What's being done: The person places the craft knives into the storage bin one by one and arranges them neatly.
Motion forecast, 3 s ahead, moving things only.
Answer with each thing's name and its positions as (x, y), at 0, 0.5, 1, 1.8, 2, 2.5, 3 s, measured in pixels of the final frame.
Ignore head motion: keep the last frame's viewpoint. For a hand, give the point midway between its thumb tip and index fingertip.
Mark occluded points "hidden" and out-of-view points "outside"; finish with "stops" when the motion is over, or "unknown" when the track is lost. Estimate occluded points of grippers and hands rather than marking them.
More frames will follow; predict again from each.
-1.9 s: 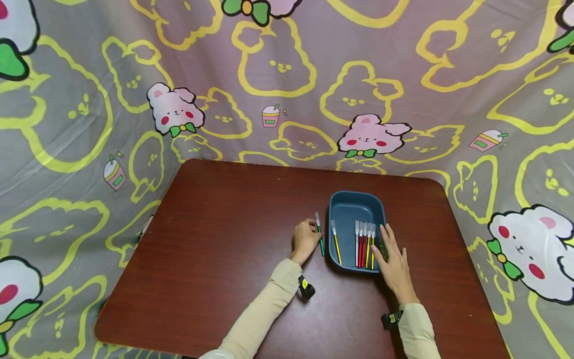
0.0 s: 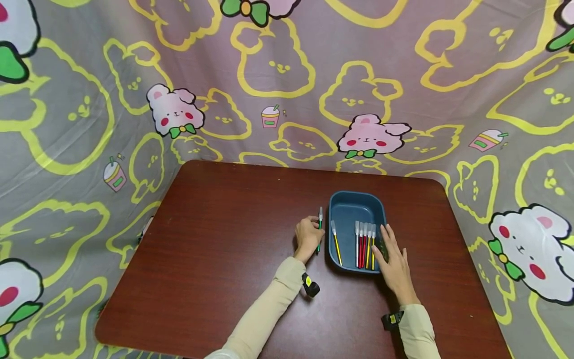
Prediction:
green craft knife with clear cap: (319, 230) (324, 225) (334, 223) (354, 234) (356, 236) (353, 242) (354, 242)
left hand: (322, 225) (325, 221) (334, 221) (354, 230) (355, 232) (353, 237) (352, 242)

